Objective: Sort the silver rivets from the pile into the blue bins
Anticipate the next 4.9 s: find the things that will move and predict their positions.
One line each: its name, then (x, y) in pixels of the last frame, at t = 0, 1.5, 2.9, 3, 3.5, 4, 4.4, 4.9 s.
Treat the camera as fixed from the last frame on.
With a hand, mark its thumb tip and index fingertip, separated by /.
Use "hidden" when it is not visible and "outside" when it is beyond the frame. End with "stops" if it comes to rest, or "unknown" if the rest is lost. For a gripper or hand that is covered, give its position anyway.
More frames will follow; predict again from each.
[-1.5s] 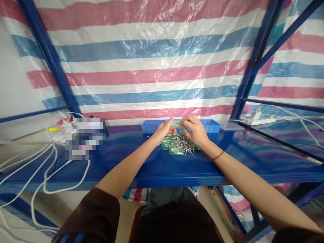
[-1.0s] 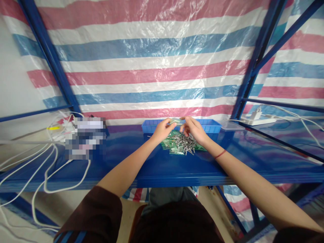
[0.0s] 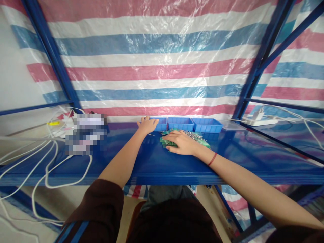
small green packet: hidden (181, 121) (157, 121) hidden hidden hidden hidden hidden
small green packet: hidden hidden hidden hidden (166, 140) (173, 125) (174, 119) (179, 116)
left hand: (159, 120)/(157, 122) (171, 117)/(175, 117) (156, 118)/(156, 118) (157, 121)/(154, 122) (161, 118)/(160, 118) (171, 117)/(173, 122) (172, 118)/(173, 117) (169, 118)/(172, 120)
right hand: (167, 148)/(162, 139) (183, 123)/(185, 122) (172, 132)/(172, 130) (169, 141)/(170, 138) (166, 144)/(168, 143) (175, 122)/(175, 125) (182, 113)/(175, 125) (180, 118)/(185, 120)

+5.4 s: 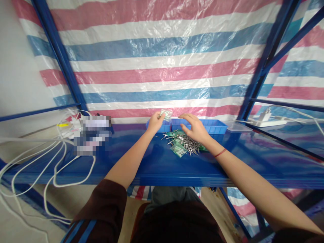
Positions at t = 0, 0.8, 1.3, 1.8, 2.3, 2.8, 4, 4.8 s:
small green packet: hidden (179, 135) (179, 132) (176, 123) (179, 119) (179, 124) hidden hidden
small green packet: hidden hidden hidden hidden hidden hidden (175, 131) (179, 123)
right hand: (182, 125)/(177, 119) (178, 139)/(179, 135) (182, 130)/(179, 130) (180, 122)/(180, 123) (182, 123)/(181, 119) (185, 122)/(180, 123) (178, 128)/(177, 127) (183, 124)/(185, 119)

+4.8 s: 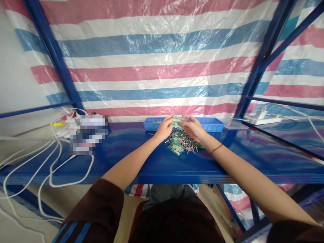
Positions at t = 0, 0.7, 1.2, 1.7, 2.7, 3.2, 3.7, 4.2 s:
small green packet: (177, 122) (160, 112) hidden hidden hidden hidden hidden hidden
small green packet: (176, 148) (176, 148) (175, 147) (175, 147) (179, 119) (179, 118) (173, 116) (159, 121)
left hand: (174, 123)/(179, 121) (159, 113)/(156, 110) (161, 121)/(160, 122) (169, 122)/(168, 121) (178, 123)/(178, 121) (170, 114)/(178, 123) (172, 114)/(174, 116) (155, 118)/(152, 114)
right hand: (180, 122)/(182, 117) (175, 129)/(174, 129) (175, 155)/(174, 147) (177, 151)/(175, 149) (185, 115)/(183, 123) (184, 120)/(182, 118) (184, 123)/(178, 121) (198, 125)/(197, 128)

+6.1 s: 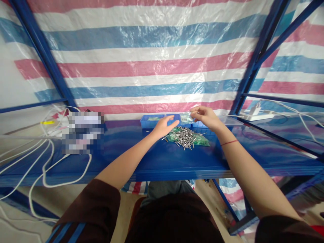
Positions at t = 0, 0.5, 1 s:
small green packet: (187, 117) (177, 121) (180, 118)
left hand: (177, 122)/(176, 117) (174, 122)/(177, 121) (170, 119)/(173, 119)
right hand: (190, 115)/(190, 113) (180, 117)/(178, 125) (181, 120)/(184, 119)

